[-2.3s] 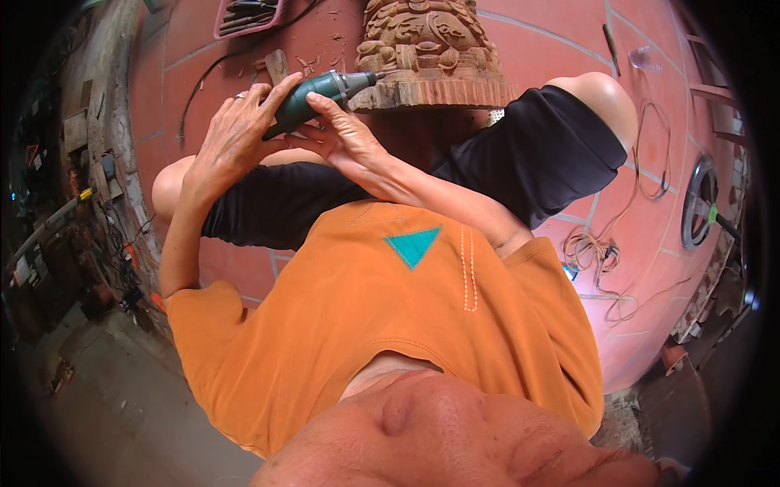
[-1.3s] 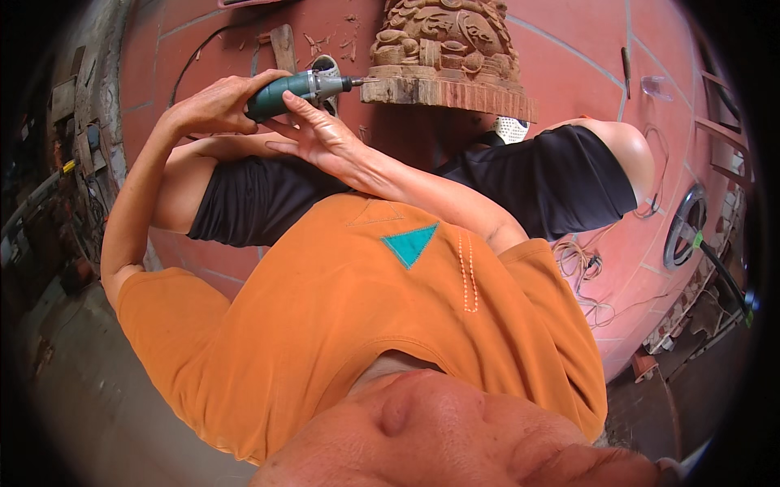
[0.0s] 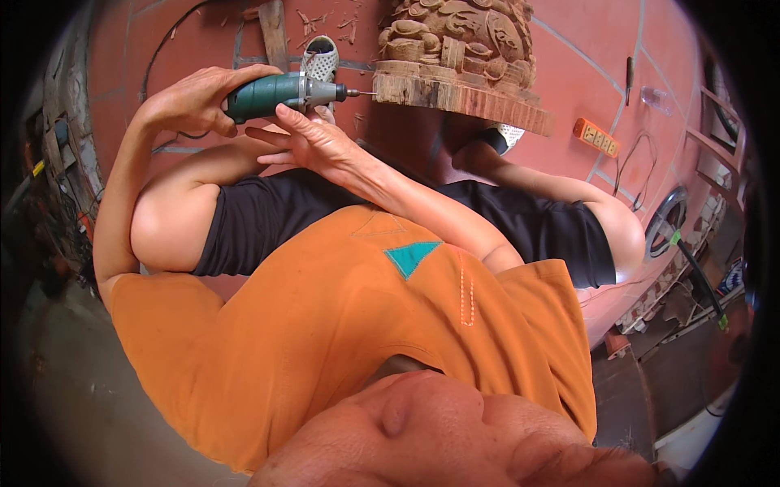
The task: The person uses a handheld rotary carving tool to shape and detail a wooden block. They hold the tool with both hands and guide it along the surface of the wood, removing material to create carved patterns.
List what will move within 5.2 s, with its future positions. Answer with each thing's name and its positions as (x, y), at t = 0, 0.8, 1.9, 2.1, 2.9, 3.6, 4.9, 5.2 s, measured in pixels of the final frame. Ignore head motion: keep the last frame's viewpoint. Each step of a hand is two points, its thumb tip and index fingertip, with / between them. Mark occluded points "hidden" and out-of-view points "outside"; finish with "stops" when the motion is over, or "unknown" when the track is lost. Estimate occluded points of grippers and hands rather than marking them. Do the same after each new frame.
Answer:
left hand: (226, 133)/(279, 78) (217, 141)/(267, 79) (215, 137)/(266, 75) stops
right hand: (281, 109)/(262, 104) (275, 108)/(249, 109) (271, 108)/(249, 104) (271, 110)/(251, 100) (270, 104)/(247, 104) (270, 102)/(249, 102) (270, 96)/(251, 93) (269, 103)/(253, 98)

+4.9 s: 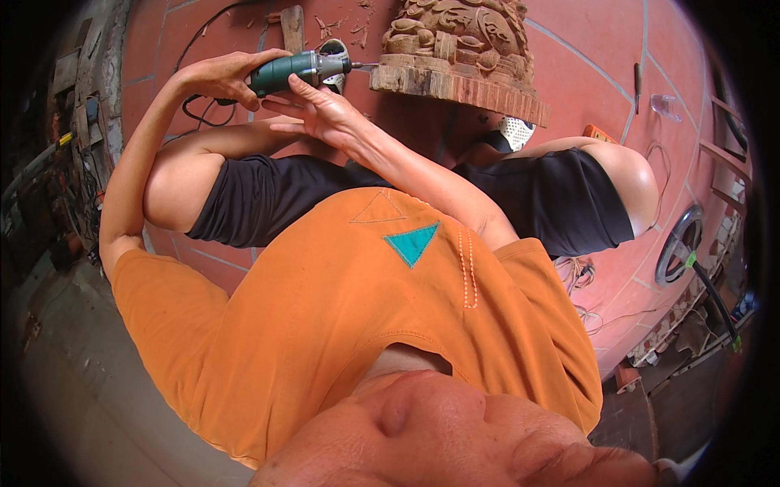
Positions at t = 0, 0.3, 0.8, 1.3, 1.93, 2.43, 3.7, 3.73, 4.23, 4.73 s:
left hand: (247, 106)/(290, 58) (245, 110)/(292, 62) (246, 112)/(293, 64) (246, 111)/(294, 64) (245, 108)/(291, 61) (244, 108)/(290, 60) (253, 112)/(305, 64) (254, 112)/(305, 63) stops

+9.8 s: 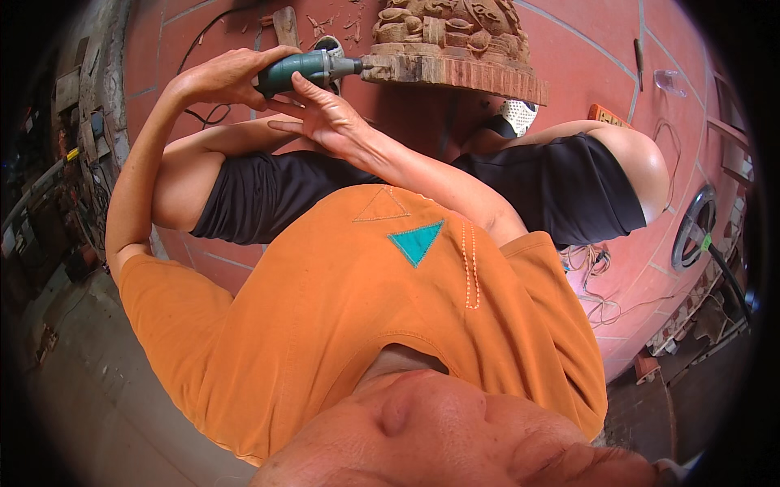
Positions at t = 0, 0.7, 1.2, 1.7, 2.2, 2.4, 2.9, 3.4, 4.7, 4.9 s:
left hand: (258, 105)/(299, 54) (259, 102)/(295, 49) (271, 106)/(298, 53) (268, 102)/(298, 46) (268, 104)/(302, 47) (270, 109)/(303, 53) (272, 107)/(307, 52) (264, 102)/(301, 46) (257, 103)/(300, 45) (267, 100)/(310, 42)

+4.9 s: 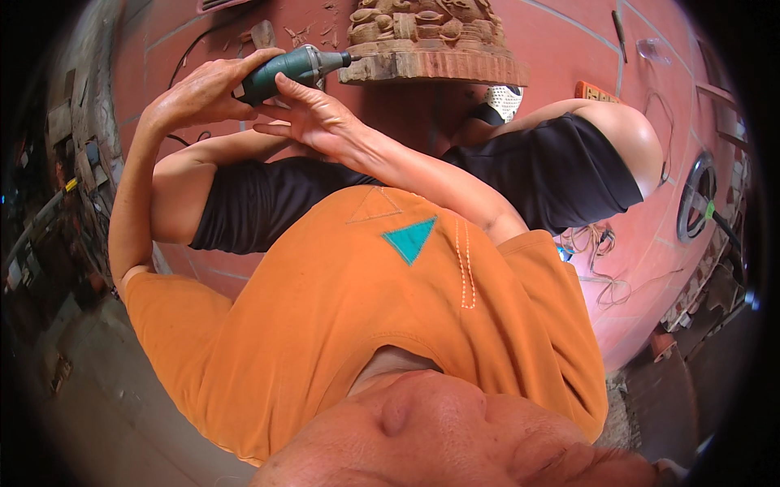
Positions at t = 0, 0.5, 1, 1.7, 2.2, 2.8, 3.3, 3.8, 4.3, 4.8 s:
green rotary carving tool: (291, 71) (322, 83) (318, 85) (314, 81) (309, 78) (297, 75) (291, 72) (289, 79) (291, 85) (289, 78)
left hand: (247, 112)/(282, 52) (276, 121)/(315, 63) (271, 124)/(307, 66) (272, 121)/(302, 60) (266, 117)/(299, 58) (246, 111)/(286, 54) (241, 113)/(277, 52) (241, 120)/(279, 58) (247, 124)/(281, 62) (240, 119)/(279, 57)
right hand: (280, 79)/(262, 82) (317, 89)/(297, 93) (313, 93)/(288, 97) (309, 90)/(283, 95) (303, 88)/(278, 92) (292, 82)/(264, 89) (284, 80)/(260, 86) (283, 87)/(258, 93) (284, 93)/(259, 100) (281, 86)/(257, 93)

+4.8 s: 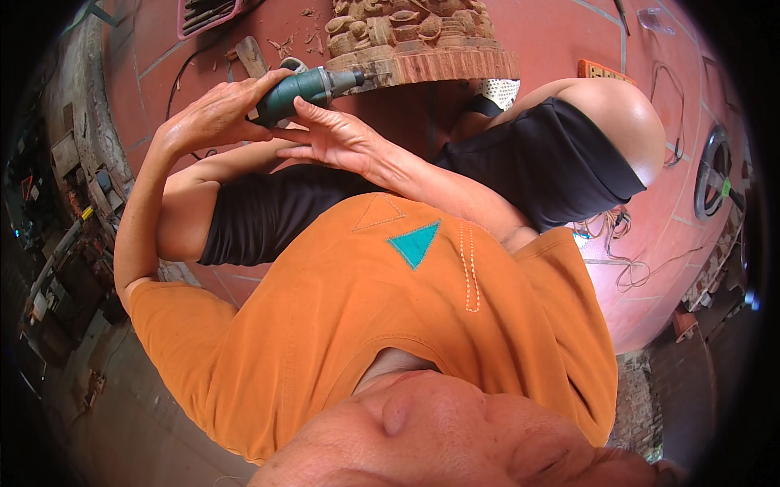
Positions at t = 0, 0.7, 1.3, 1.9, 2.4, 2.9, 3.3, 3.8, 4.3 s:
green rotary carving tool: (306, 91) (303, 85) (306, 95) (302, 84) (290, 66) (298, 52) (303, 49) (308, 48) (311, 52)
left hand: (265, 133)/(293, 72) (260, 130)/(289, 68) (268, 136)/(292, 74) (260, 125)/(288, 65) (252, 114)/(275, 42) (260, 93)/(285, 27) (265, 88)/(293, 24) (272, 86)/(300, 24) (276, 88)/(302, 29)
right hand: (299, 101)/(278, 107) (296, 96)/(278, 96) (298, 106)/(278, 108) (297, 93)/(275, 97) (295, 68)/(264, 79) (305, 51)/(270, 63) (312, 47)/(279, 58) (316, 46)/(284, 55) (318, 52)/(285, 58)

